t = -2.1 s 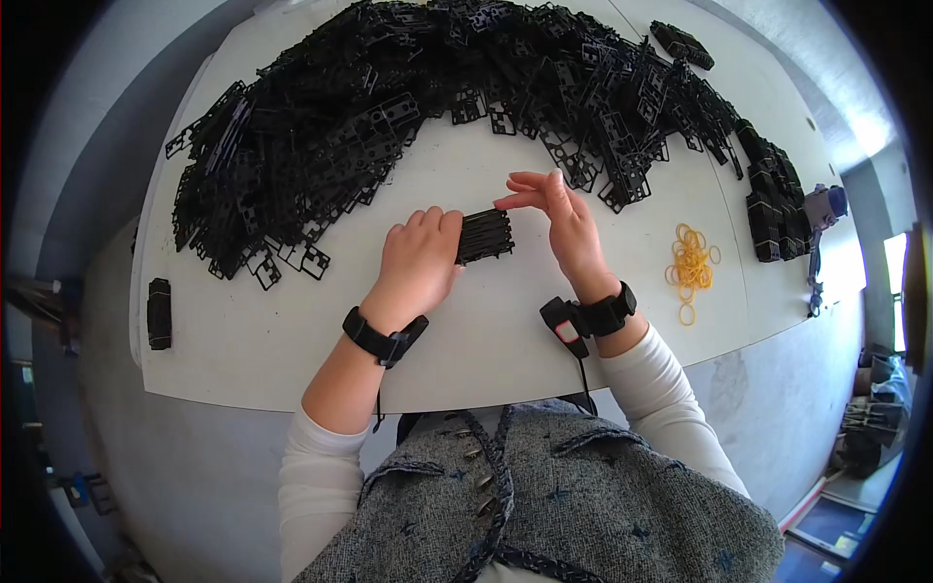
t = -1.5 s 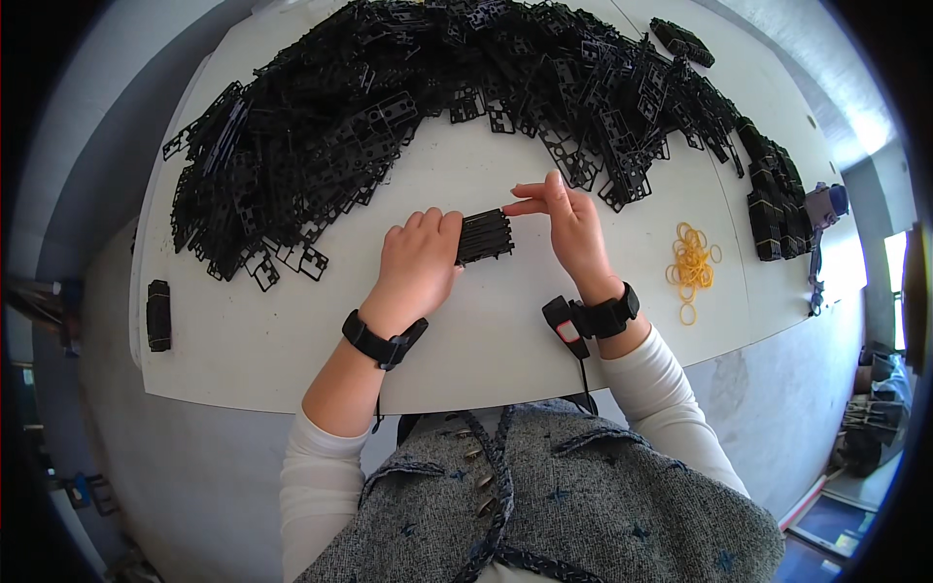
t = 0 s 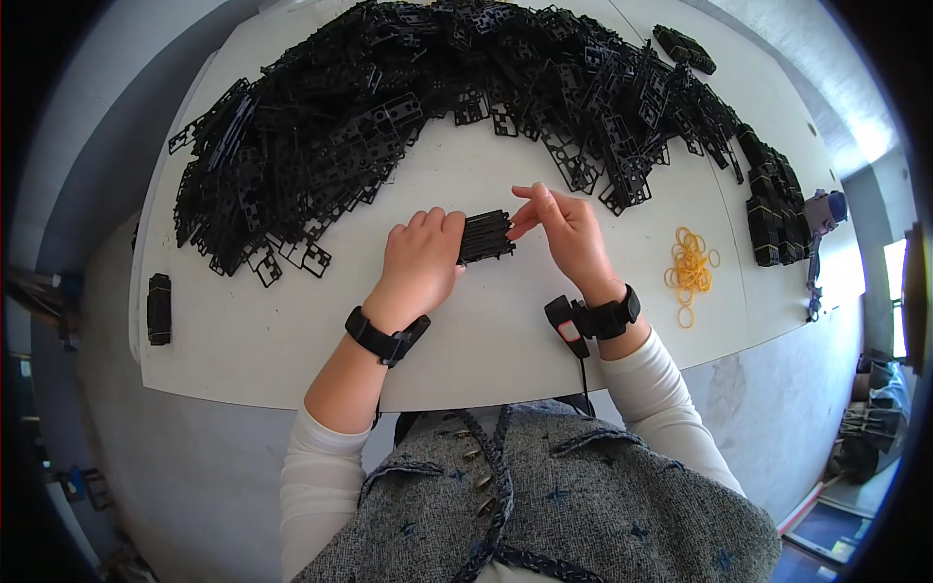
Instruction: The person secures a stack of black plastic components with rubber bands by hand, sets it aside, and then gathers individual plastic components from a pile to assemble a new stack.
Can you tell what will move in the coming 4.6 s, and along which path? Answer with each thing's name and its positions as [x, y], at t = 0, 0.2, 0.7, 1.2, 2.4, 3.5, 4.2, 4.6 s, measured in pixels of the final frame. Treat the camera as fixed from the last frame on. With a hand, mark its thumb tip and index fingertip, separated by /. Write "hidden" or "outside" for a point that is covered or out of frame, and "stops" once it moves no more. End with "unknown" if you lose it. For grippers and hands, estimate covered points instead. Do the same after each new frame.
stack of black plastic components: [469, 238] [469, 238] [484, 221] [496, 234] [509, 234] [484, 220] stops
left hand: [454, 269]/[454, 226] [453, 269]/[453, 225] [488, 252]/[474, 209] [509, 254]/[499, 223] [523, 267]/[505, 225] [500, 217]/[488, 218] stops
right hand: [536, 185]/[518, 221] [533, 187]/[519, 224] [522, 207]/[515, 165] [512, 217]/[506, 172] [525, 206]/[519, 163] [677, 239]/[687, 240] [618, 198]/[615, 201] [585, 164]/[582, 156]

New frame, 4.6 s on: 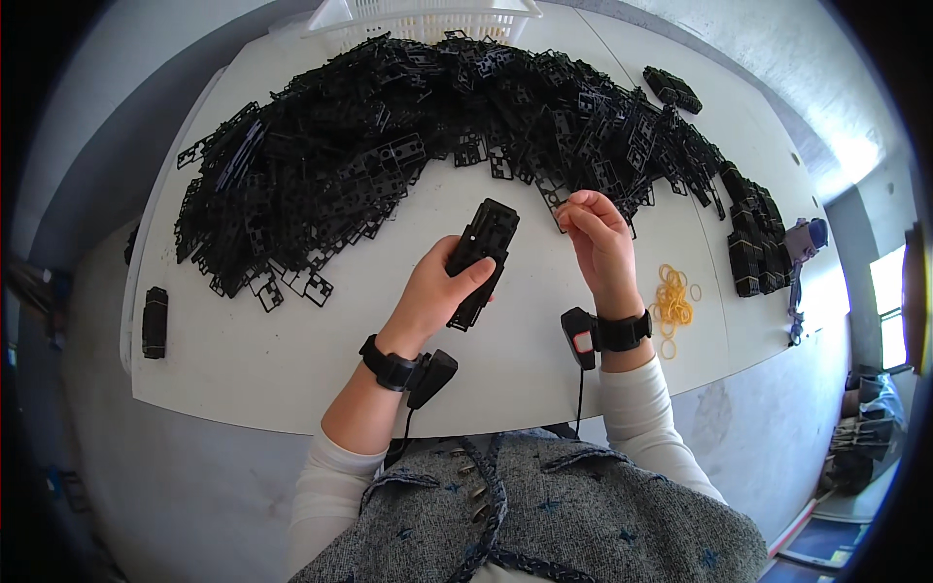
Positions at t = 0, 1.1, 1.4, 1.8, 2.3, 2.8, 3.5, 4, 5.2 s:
stack of black plastic components: [481, 258] [495, 267] [506, 277] [506, 270] [479, 253] [470, 250] [488, 256] [487, 250] [500, 265]
yellow rubber band: hidden [561, 227] [532, 264] [519, 263] [497, 253] [498, 235] [530, 230] [513, 258] [508, 264]
left hand: [493, 258]/[483, 254] [509, 286]/[490, 257] [510, 310]/[490, 265] [512, 307]/[495, 257] [496, 281]/[477, 243] [468, 261]/[480, 241] [495, 267]/[495, 243] [503, 281]/[470, 234] [508, 306]/[493, 257]
right hand: [574, 207]/[572, 200] [549, 230]/[564, 215] [513, 295]/[534, 235] [510, 300]/[520, 235] [534, 280]/[541, 241] [594, 269]/[586, 293] [643, 221]/[585, 179] [554, 251]/[537, 190] [537, 269]/[542, 213]

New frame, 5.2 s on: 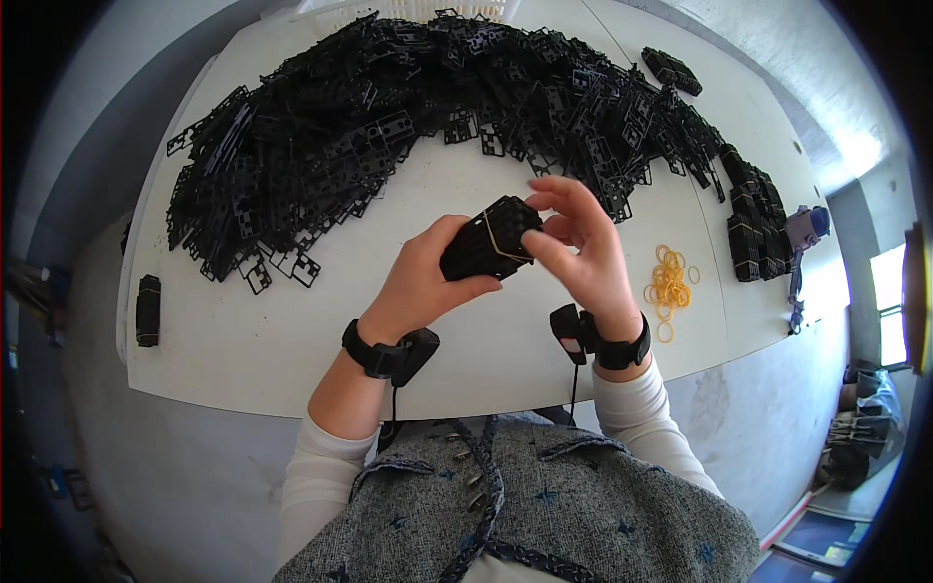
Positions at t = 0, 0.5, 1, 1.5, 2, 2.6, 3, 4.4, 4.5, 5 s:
stack of black plastic components: [487, 243] [479, 232] [475, 237] [476, 236] [480, 236] [479, 243] [494, 273] [439, 226] [435, 222] [449, 228]
yellow rubber band: [494, 242] [492, 225] [490, 215] [490, 220] [490, 220] [491, 217] [503, 229] [464, 278] [457, 274] [464, 279]
left hand: [495, 285]/[480, 235] [492, 263]/[470, 226] [486, 252]/[473, 230] [492, 256]/[469, 230] [494, 256]/[471, 230] [490, 250]/[486, 237] [487, 244]/[515, 266] [463, 241]/[454, 197] [461, 236]/[446, 200] [479, 244]/[453, 207]
right hand: [524, 247]/[530, 189] [557, 218]/[555, 169] [519, 227]/[527, 210] [519, 227]/[531, 221] [523, 230]/[532, 229] [526, 214]/[528, 187] [516, 244]/[505, 198] [511, 245]/[508, 220] [597, 223]/[612, 199] [658, 273]/[662, 272]

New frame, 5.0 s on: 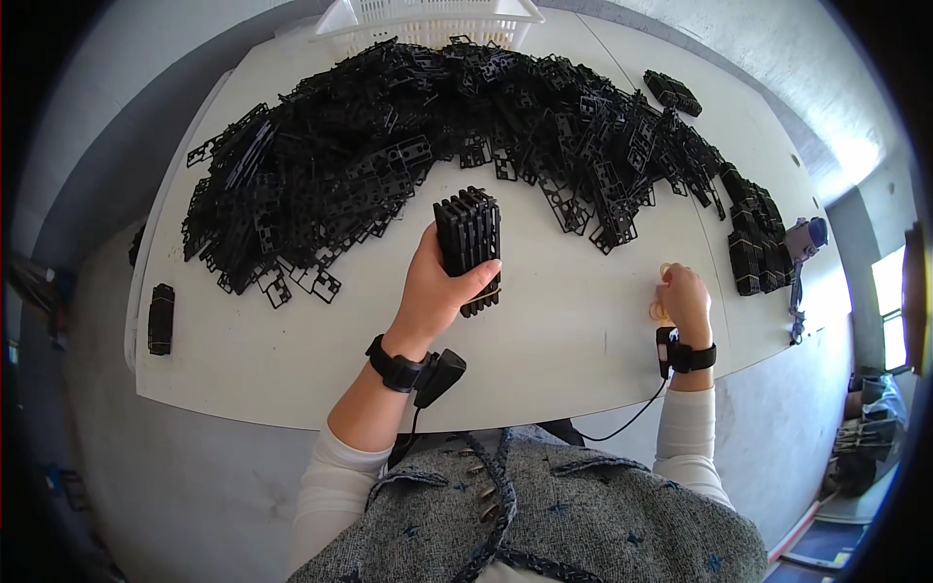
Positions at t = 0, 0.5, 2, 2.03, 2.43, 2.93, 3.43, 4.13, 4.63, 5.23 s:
stack of black plastic components: [469, 248] [468, 249] [496, 264] [495, 264] [511, 271] [507, 280] [505, 279] [479, 271] [473, 266] [473, 255]
yellow rubber band: [483, 296] [483, 297] [494, 312] [493, 312] hidden hidden hidden [485, 323] [487, 323] [497, 299]
yellow rubber band: hidden hidden [565, 226] [561, 225] [537, 253] [516, 274] [504, 280] [519, 263] [515, 240] [508, 252]
left hand: [498, 262]/[472, 228] [496, 259]/[472, 226] [514, 287]/[496, 246] [514, 288]/[496, 247] [514, 302]/[504, 254] [509, 295]/[500, 255] [514, 307]/[504, 255] [496, 301]/[490, 239] [494, 296]/[494, 240] [494, 290]/[473, 225]
right hand: [662, 290]/[667, 288] [684, 272]/[685, 275] [577, 237]/[570, 192] [573, 237]/[568, 191] [528, 276]/[537, 217] [514, 307]/[516, 248] [516, 302]/[523, 240] [617, 262]/[613, 280] [606, 226]/[584, 204] [555, 258]/[524, 198]

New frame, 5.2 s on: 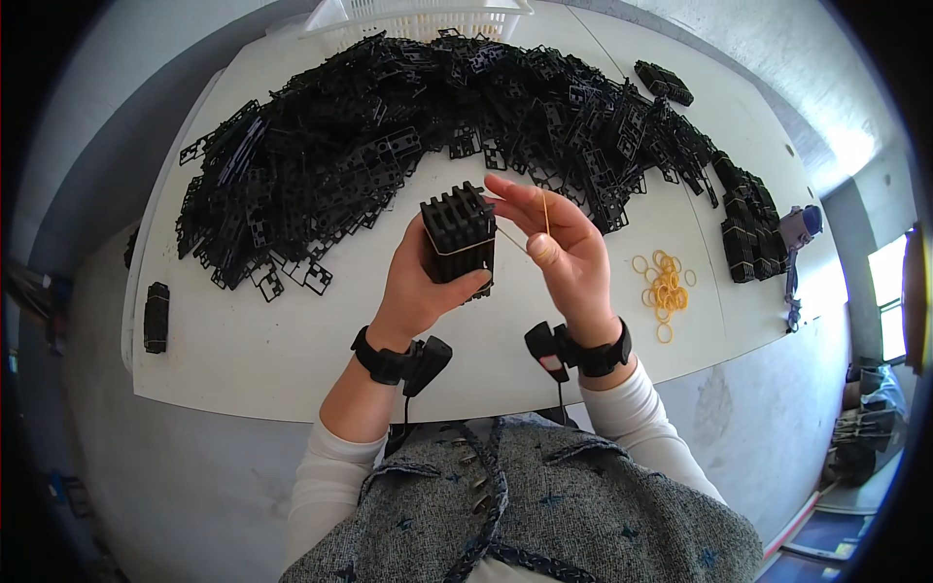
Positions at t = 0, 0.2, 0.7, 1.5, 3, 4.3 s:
stack of black plastic components: [461, 242] [474, 250] [495, 270] [468, 256] stops
yellow rubber band: [485, 286] [483, 289] [476, 296] [465, 308] stops
yellow rubber band: [493, 236] [490, 265] [497, 264] [468, 240] [470, 219] [467, 231]
left hand: [482, 276]/[460, 213] [488, 283]/[472, 222] [486, 292]/[492, 243] [481, 273]/[476, 229] [446, 250]/[497, 241] [476, 264]/[481, 225]
right hand: [540, 241]/[508, 183] [519, 270]/[507, 193] [509, 290]/[504, 240] [550, 225]/[535, 204] [508, 226]/[510, 219] [513, 221]/[489, 201]

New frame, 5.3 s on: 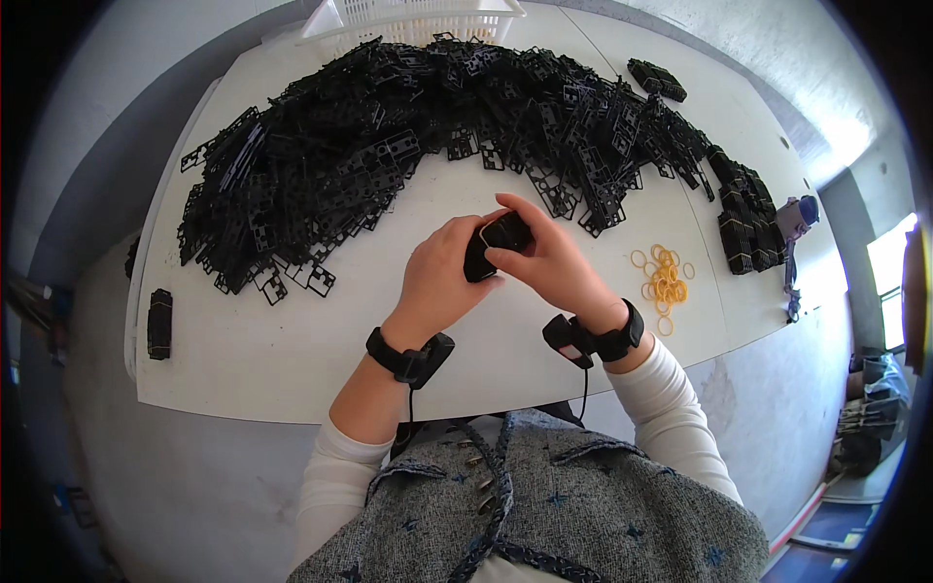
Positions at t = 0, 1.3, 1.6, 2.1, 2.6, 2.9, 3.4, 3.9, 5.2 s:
stack of black plastic components: [496, 245] [470, 278] [467, 277] [460, 261] [452, 273] [445, 268] [467, 266] [464, 284] [716, 212]
yellow rubber band: hidden [428, 291] [430, 282] [413, 282] [407, 278] [396, 281] [428, 264] hidden hidden
yellow rubber band: [485, 235] [491, 274] [493, 274] [485, 255] [467, 269] [471, 264] [505, 255] hidden hidden
left hand: [493, 272]/[481, 226] [452, 305]/[440, 246] [442, 300]/[439, 246] [431, 290]/[438, 244] [385, 250]/[390, 230] [391, 252]/[413, 245] [432, 275]/[429, 249] [443, 299]/[443, 244] [439, 198]/[440, 189]
right hand: [495, 259]/[499, 194] [499, 298]/[508, 248] [510, 286]/[522, 240] [509, 266]/[509, 232] [497, 296]/[491, 242] [507, 293]/[496, 230] [501, 281]/[497, 230] [489, 306]/[474, 255] [713, 212]/[730, 206]

